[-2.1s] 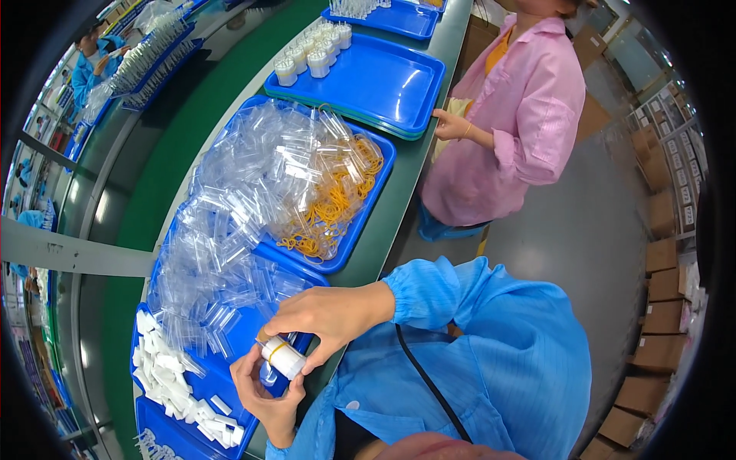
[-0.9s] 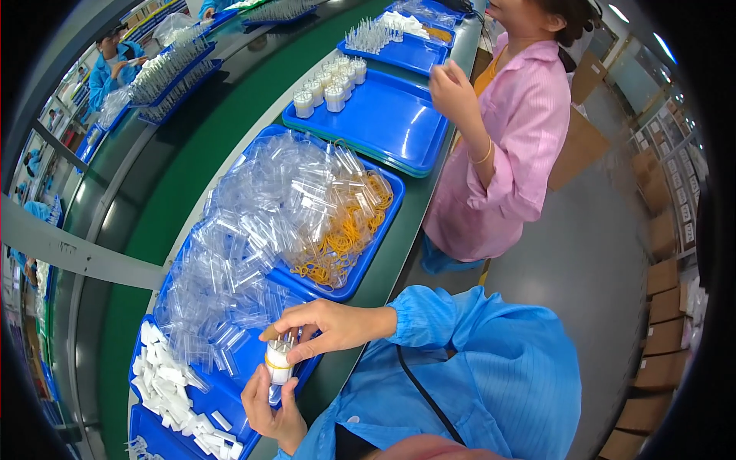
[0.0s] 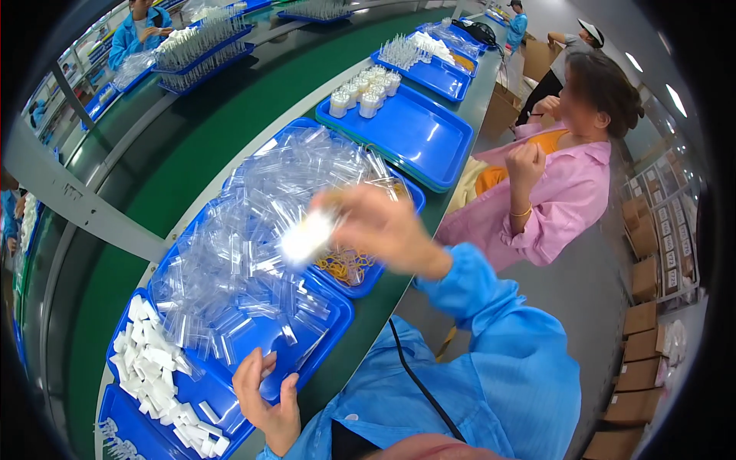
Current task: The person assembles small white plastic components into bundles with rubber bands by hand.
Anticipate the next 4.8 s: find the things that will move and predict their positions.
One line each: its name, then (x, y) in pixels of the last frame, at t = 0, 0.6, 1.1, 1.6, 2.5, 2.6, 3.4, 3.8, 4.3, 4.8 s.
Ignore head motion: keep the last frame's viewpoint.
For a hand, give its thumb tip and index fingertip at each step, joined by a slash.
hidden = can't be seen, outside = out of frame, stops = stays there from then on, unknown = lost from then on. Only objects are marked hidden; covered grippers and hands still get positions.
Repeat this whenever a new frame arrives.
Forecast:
white bundle with rubber band: (308, 237) (368, 102) (359, 107) hidden hidden hidden hidden hidden hidden hidden
left hand: (297, 369)/(261, 350) (280, 373)/(273, 361) (284, 375)/(275, 366) (215, 421)/(204, 418) (143, 333)/(115, 318) (143, 327)/(116, 312) (161, 358)/(153, 343) (159, 314)/(146, 296) (146, 454)/(140, 445) outside
right hand: (332, 255)/(317, 222) (372, 97)/(375, 83) (350, 121)/(353, 104) (322, 321)/(321, 318) (213, 376)/(191, 372) (205, 369)/(183, 366) (266, 353)/(233, 346) (289, 355)/(259, 341) (309, 335)/(290, 326) (266, 419)/(242, 426)

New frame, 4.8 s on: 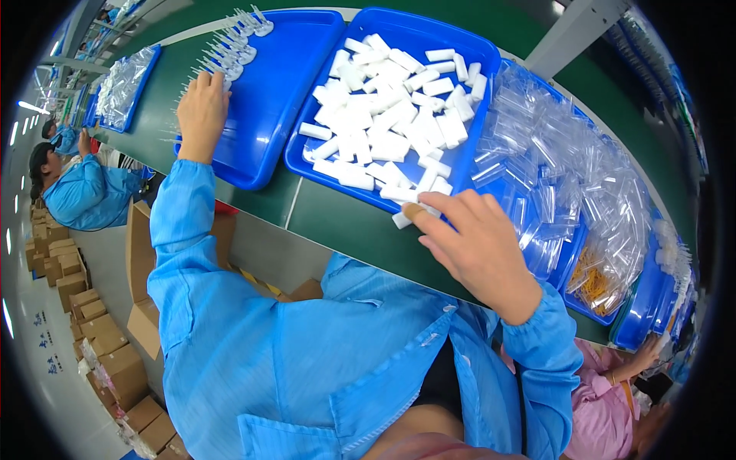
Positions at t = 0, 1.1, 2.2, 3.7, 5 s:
white pronged plastic assembly: (205, 92) (266, 96) (456, 171) (516, 236) (375, 138)
white plastic sleeve: (412, 215) (409, 181) hidden (524, 233) hidden
left hand: (227, 91)/(221, 78) (272, 114)/(271, 96) (462, 166)/(472, 140) (493, 258)/(519, 259) (371, 156)/(367, 144)
right hand: (438, 236)/(423, 209) (428, 196)/(422, 171) (497, 200)/(519, 178) (562, 235)/(566, 218) (421, 139)/(402, 110)

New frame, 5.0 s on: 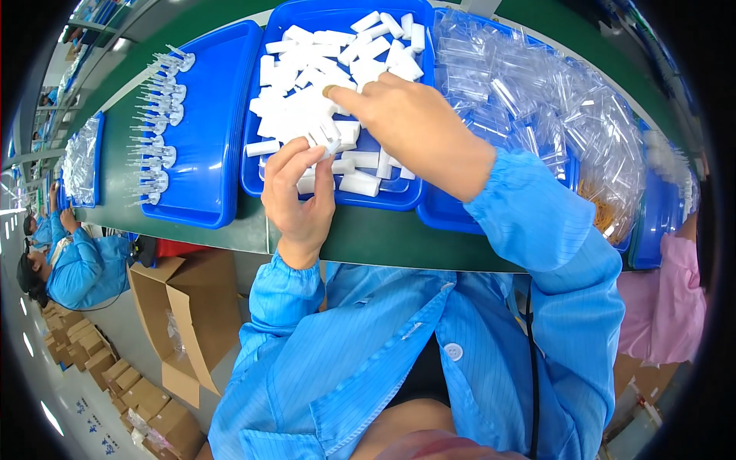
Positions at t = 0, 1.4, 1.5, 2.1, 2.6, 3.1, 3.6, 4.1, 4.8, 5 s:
white pronged plastic assembly: (322, 136) (485, 189) (484, 190) (483, 182) (485, 214) (516, 230) (514, 218) (503, 220) (295, 127) (292, 124)
white plastic sleeve: hidden (523, 150) (522, 152) (512, 171) hidden hidden hidden hidden hidden hidden
left hand: (326, 155)/(314, 146) (462, 213)/(488, 206) (459, 211)/(485, 204) (458, 200)/(482, 194) (472, 217)/(486, 197) (502, 244)/(517, 224) (494, 227)/(518, 218) (476, 234)/(502, 235) (312, 150)/(302, 137) (302, 143)/(289, 131)
right hand: (372, 120)/(343, 97) (540, 152)/(540, 134) (538, 153)/(539, 136) (526, 178)/(519, 159) (564, 242)/(566, 221) (566, 256)/(572, 236) (568, 240)/(572, 223) (540, 243)/(549, 228) (471, 173)/(463, 156) (402, 119)/(388, 104)

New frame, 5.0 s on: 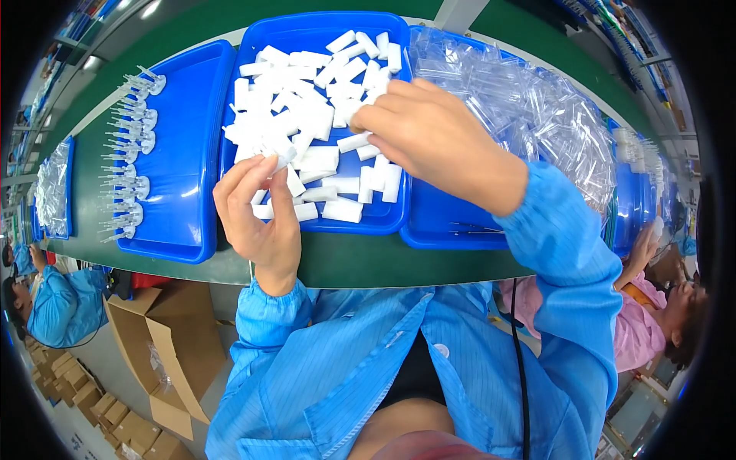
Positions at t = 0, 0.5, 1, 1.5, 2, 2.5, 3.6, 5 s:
white pronged plastic assembly: (274, 149) (257, 150) (300, 147) (499, 206) (529, 236) (511, 220) (466, 228) (284, 173)
white plastic sleeve: hidden hidden hidden (599, 184) (588, 203) (556, 212) hidden hidden
left hand: (283, 169)/(272, 157) (260, 174)/(246, 157) (304, 169)/(304, 152) (473, 235)/(506, 235) (504, 270)/(537, 269) (484, 251)/(516, 249) (451, 241)/(460, 213) (292, 193)/(284, 187)
right hand: (386, 141)/(372, 126) (321, 148)/(320, 143) (373, 173)/(369, 156) (608, 192)/(603, 167) (595, 205)/(602, 189) (562, 202)/(568, 194) (529, 234)/(533, 223) (357, 135)/(354, 127)

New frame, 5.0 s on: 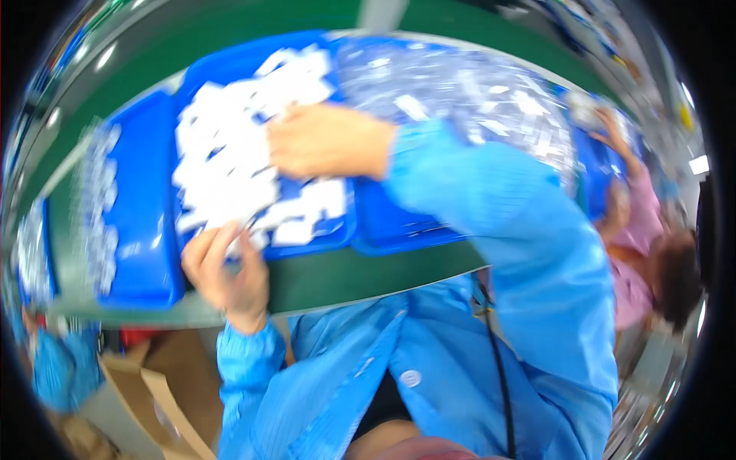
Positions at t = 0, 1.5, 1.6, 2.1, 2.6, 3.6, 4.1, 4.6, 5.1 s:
white pronged plastic assembly: (230, 209) (342, 199) (372, 201) (429, 199) (433, 198) (254, 194) (311, 169) (378, 171) (436, 199)
white plastic sleeve: hidden (396, 169) (422, 171) (482, 161) (454, 193) hidden hidden hidden hidden
white plastic sleeve: hidden hidden hidden hidden hidden hidden (336, 172) (416, 198) (472, 139)
left hand: (242, 227)/(231, 223) (340, 244)/(353, 224) (365, 253)/(382, 228) (416, 249)/(443, 225) (419, 239)/(447, 216) (267, 226)/(258, 211) (328, 205)/(329, 188) (371, 216)/(387, 194) (419, 231)/(449, 220)
right hand: (293, 159)/(290, 151) (392, 168)/(376, 137) (415, 171)/(402, 141) (485, 163)/(473, 136) (469, 190)/(457, 169) (315, 159)/(307, 153) (348, 184)/(341, 156) (428, 206)/(419, 181) (483, 137)/(477, 115)

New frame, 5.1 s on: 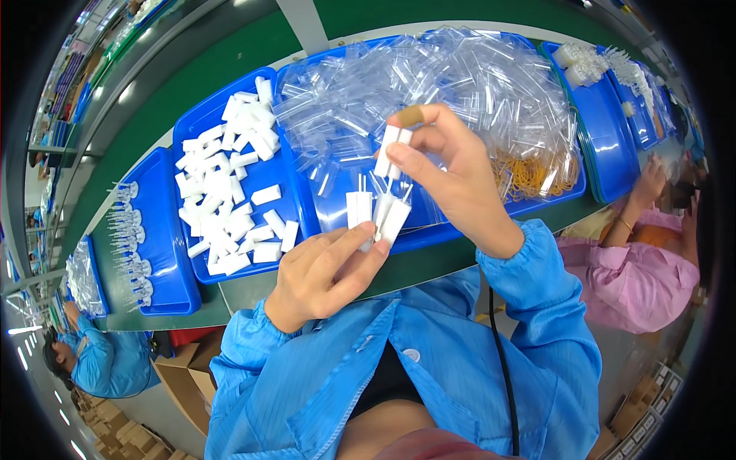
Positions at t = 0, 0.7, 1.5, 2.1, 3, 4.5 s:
white pronged plastic assembly: (375, 216) (366, 207) (381, 195) (373, 203) (387, 212) (356, 215)
white plastic sleeve: (392, 152) (369, 210) hidden hidden hidden hidden
left hand: (364, 248)/(383, 239) (357, 244)/(364, 230) (372, 227)/(351, 189) (356, 230)/(333, 185) (388, 244)/(376, 206) (356, 234)/(352, 213)
right hand: (400, 148)/(399, 121) (384, 212)/(377, 192) (399, 215)/(400, 190) (404, 226)/(405, 169) (400, 231)/(400, 198) (407, 177)/(410, 127)

